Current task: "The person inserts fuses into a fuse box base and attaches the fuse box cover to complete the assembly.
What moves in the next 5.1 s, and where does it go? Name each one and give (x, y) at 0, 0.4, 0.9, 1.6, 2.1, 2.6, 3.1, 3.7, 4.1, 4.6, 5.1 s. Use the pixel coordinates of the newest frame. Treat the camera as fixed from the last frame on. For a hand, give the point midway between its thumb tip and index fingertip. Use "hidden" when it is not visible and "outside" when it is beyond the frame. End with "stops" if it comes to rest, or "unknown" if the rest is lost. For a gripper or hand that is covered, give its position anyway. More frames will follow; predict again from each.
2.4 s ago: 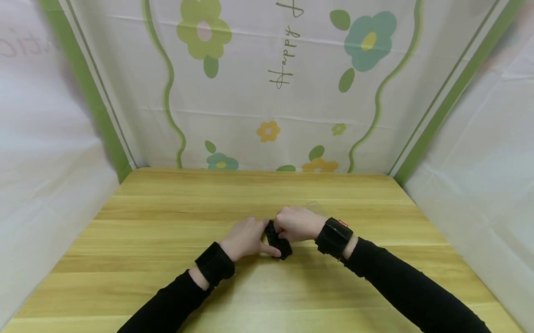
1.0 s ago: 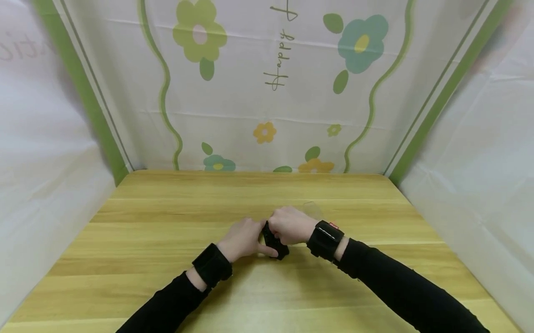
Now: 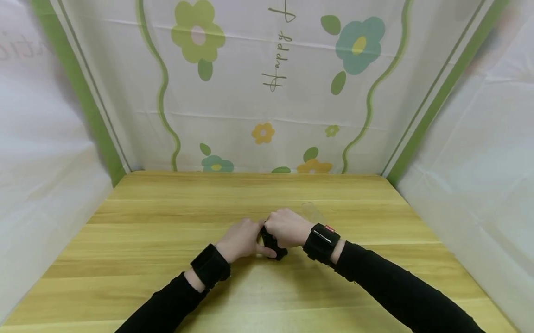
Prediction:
right hand: (277, 238) (277, 238) (277, 238) (275, 237) (276, 239) (277, 239) (278, 239) (287, 234) (299, 232) (320, 228) (336, 231)

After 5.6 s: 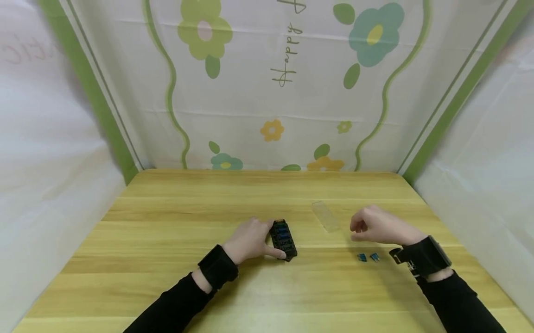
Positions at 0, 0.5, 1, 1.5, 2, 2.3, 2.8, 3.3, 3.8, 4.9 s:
small blue blade fuse: (362, 257) (362, 257) (362, 257) (362, 257) (362, 259) (362, 258) (362, 259) (361, 258) (358, 255) (351, 238)
right hand: (353, 238) (359, 241) (365, 249) (365, 257) (366, 260) (366, 261) (367, 262) (367, 261) (364, 258) (355, 241)

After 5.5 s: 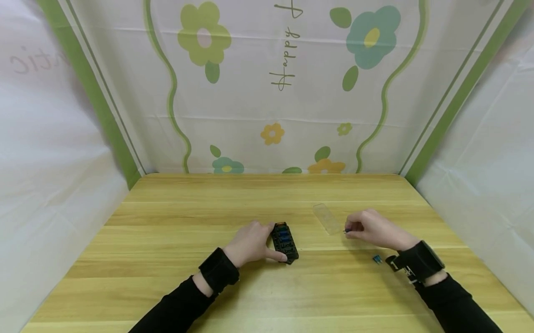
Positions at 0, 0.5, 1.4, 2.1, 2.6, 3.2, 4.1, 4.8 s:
small blue blade fuse: (346, 231) (344, 223) (340, 226) (333, 226) (316, 231) (298, 234) (286, 240) hidden
right hand: (348, 237) (344, 228) (341, 231) (334, 231) (317, 236) (299, 240) (288, 245) (289, 245)

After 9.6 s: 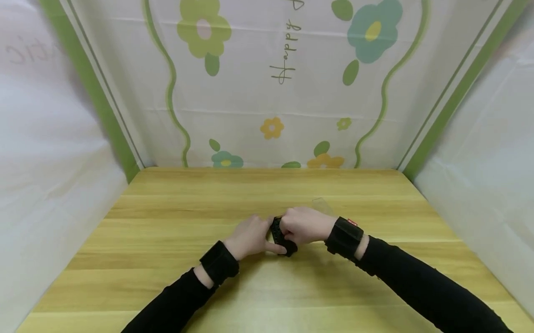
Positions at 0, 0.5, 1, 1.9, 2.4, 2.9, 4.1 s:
right hand: (290, 238) (287, 238) (290, 240) (308, 241) (337, 237) (360, 237) (375, 248)

